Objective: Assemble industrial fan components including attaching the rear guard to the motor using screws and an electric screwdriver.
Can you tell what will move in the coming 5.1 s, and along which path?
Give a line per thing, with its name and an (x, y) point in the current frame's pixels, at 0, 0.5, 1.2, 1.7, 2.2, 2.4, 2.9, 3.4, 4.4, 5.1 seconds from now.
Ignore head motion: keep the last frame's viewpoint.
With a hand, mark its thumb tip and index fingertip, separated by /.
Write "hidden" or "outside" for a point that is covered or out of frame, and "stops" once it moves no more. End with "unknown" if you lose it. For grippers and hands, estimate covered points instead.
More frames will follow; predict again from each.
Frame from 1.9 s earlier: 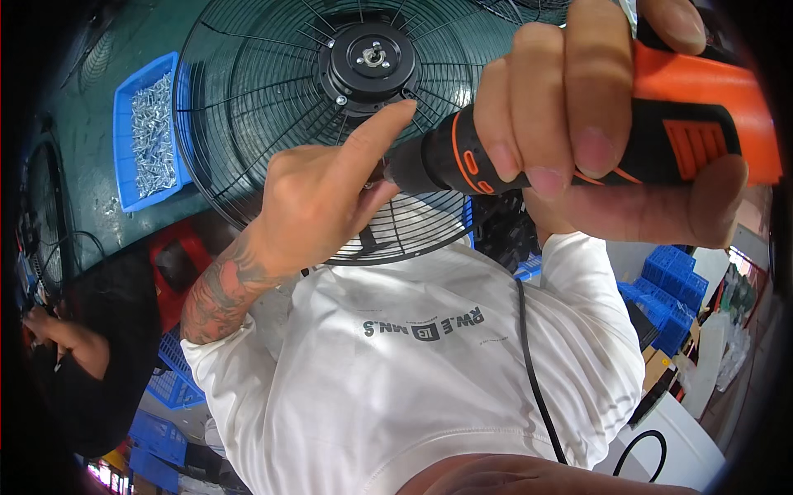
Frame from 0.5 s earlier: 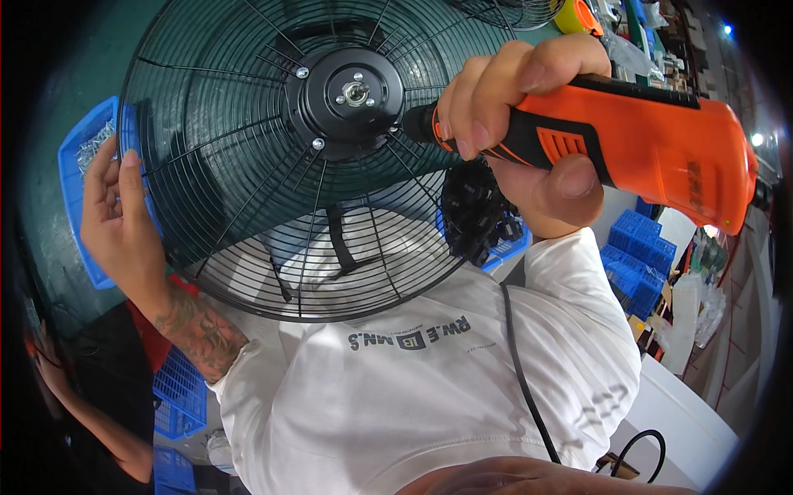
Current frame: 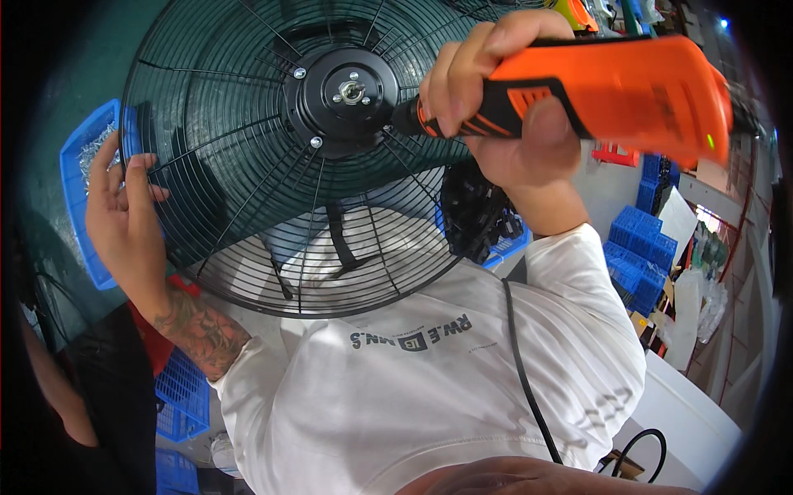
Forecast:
orange and black electric screwdriver: (564, 93) (547, 20) outside outside outside outside (660, 125) (546, 122) (502, 53) (502, 53)
wire fan guard with attached motor: (344, 99) (329, 103) (298, 108) (298, 108) (302, 102) (325, 103) hidden hidden hidden hidden
left hand: (135, 157)/(120, 131) (142, 148)/(129, 123) (137, 150)/(123, 123) (134, 151)/(121, 123) (136, 154)/(125, 126) (160, 166)/(176, 135) unknown
right hand: (549, 119)/(498, 25) outside outside outside outside outside (703, 143)/(680, 78) (584, 111)/(556, 102) (494, 157)/(484, 156) (400, 126)/(419, 118)

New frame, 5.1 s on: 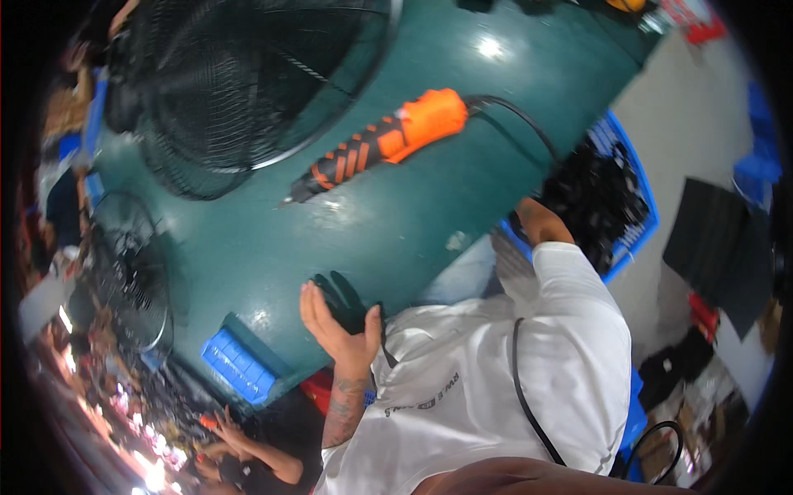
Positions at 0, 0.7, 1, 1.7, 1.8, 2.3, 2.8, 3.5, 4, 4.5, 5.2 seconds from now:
black fan motor with handle: hidden (351, 366) (279, 362) (287, 345) (287, 346) (284, 343) (283, 323) (276, 335) stops
round black wire fan guard: (260, 62) hidden hidden hidden hidden hidden (225, 75) outside (294, 277) (318, 270) (322, 271)
left hand: (374, 309)/(317, 288) (397, 380)/(345, 309) (332, 339)/(273, 321) (346, 337)/(279, 327) (347, 339)/(279, 328) (345, 336)/(278, 325) (336, 324)/(271, 319) (326, 328)/(261, 333) (244, 410)/(233, 369) (254, 394)/(259, 359) (250, 391)/(242, 371)
right hand: (456, 157)/(471, 136) (404, 362)/(375, 317) (321, 358)/(267, 333) (322, 351)/(267, 317) (322, 351)/(268, 319) (322, 348)/(264, 315) (177, 149)/(162, 121) unknown

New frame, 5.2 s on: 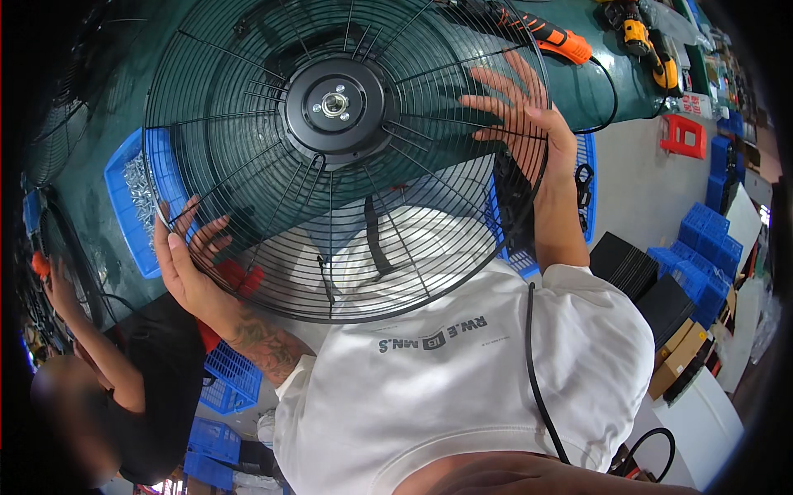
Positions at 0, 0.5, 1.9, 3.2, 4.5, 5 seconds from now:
orange and black electric screwdriver: (535, 30) (535, 30) (535, 30) (689, 249) outside outside
round black wire fan guard: (341, 118) (345, 120) (375, 96) (336, 117) stops
small silver screw: hidden hidden hidden (387, 204) (404, 34) hidden
left hand: (168, 237)/(164, 206) (166, 229)/(164, 201) (120, 190)/(134, 206) (419, 217)/(378, 200) (111, 204)/(132, 207) (140, 176)/(157, 196)
right hand: (536, 103)/(504, 55) (538, 102)/(509, 62) (564, 35)/(523, 31) unknown

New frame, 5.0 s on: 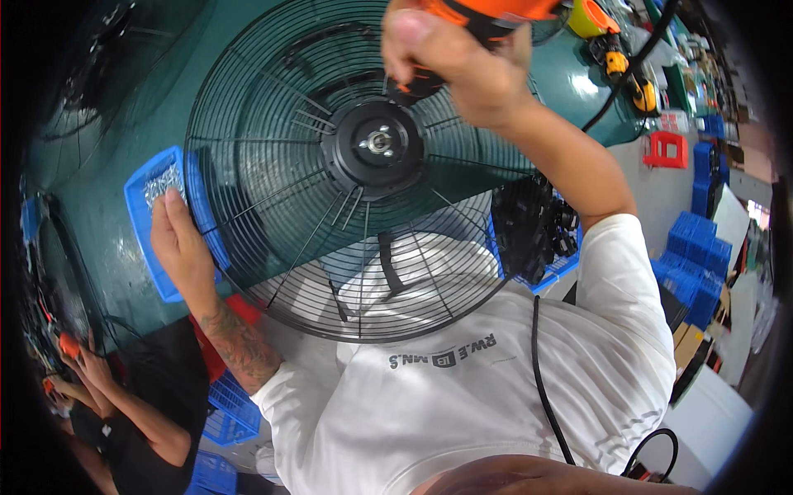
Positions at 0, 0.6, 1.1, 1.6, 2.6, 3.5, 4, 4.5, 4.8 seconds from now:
orange and black electric screwdriver: (465, 25) outside (614, 170) (610, 238) (336, 55) (341, 41) (523, 22) (659, 192) (634, 227)
small silver screw: hidden hidden (375, 194) (379, 203) (330, 128) stops
small silver screw: hidden hidden hidden hidden hidden hidden hidden (377, 183) (394, 204)
small silver screw: hidden hidden hidden hidden hidden hidden hidden (360, 219) (335, 216)
left hand: (169, 192)/(184, 215) (163, 185)/(179, 213) (377, 229)/(363, 216) (385, 240)/(368, 225) (201, 186)/(188, 163) (159, 212)/(155, 185) (175, 195)/(206, 158) (384, 220)/(398, 196) (395, 235)/(392, 224)
right hand: (393, 27)/outside outside unknown

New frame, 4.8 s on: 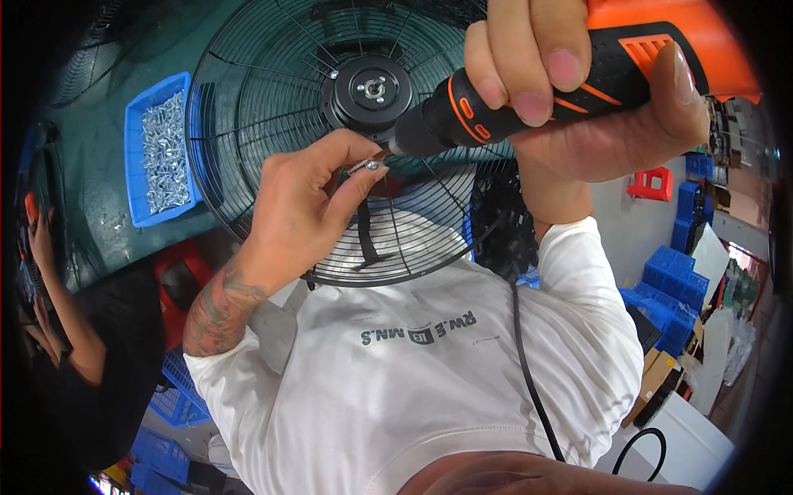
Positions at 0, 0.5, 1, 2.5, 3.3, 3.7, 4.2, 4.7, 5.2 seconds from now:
orange and black electric screwdriver: (576, 80) (506, 57) (376, 68) (556, 147) (561, 72) (517, 52) (488, 53) (552, 58) outside
small silver screw: (372, 163) (370, 152) (340, 131) (339, 131) (339, 131) (339, 131) (339, 131) (339, 131) hidden
small silver screw: (318, 144) (289, 134) (262, 125) (373, 175) (411, 116) (401, 120) stops
left hand: (368, 171)/(365, 160) (349, 164)/(347, 139) (259, 130)/(256, 119) (375, 189)/(361, 181) (144, 121)/(163, 109) (131, 101)/(140, 98) (195, 93)/(194, 98) (195, 89)/(191, 112) (187, 91)/(190, 105)

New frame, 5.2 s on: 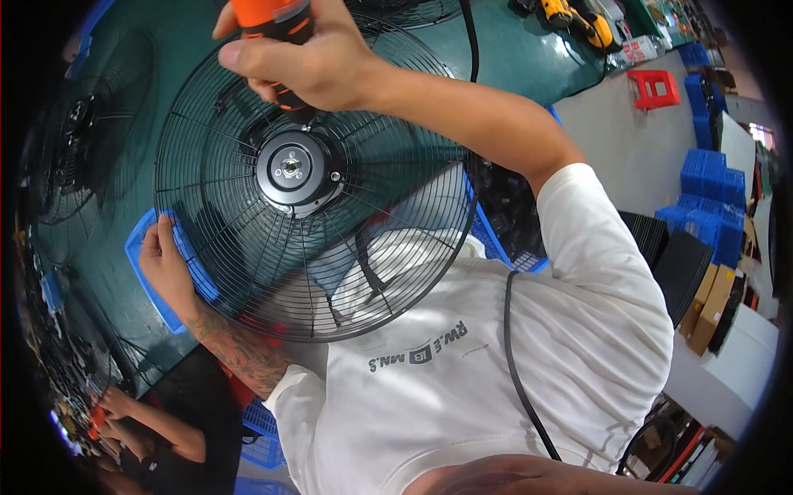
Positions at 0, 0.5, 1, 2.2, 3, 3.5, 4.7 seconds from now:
orange and black electric screwdriver: (279, 27) (231, 43) (246, 40) (509, 44) (501, 44) stops
black fan motor with handle: (295, 168) (295, 174) (294, 169) (269, 190) hidden hidden (138, 5)
round black wire fan guard: (305, 172) (305, 178) (302, 174) (270, 198) hidden hidden (142, 14)
left hand: (163, 219)/(172, 224) (162, 224)/(172, 227) (160, 224)/(169, 225) (172, 256)/(178, 217) (42, 211)/(39, 207) unknown
right hand: (232, 59)/(237, 38) (225, 85)/(237, 64) (208, 110)/(226, 83) (534, 37)/(516, 42) (481, 72)/(490, 81) stops

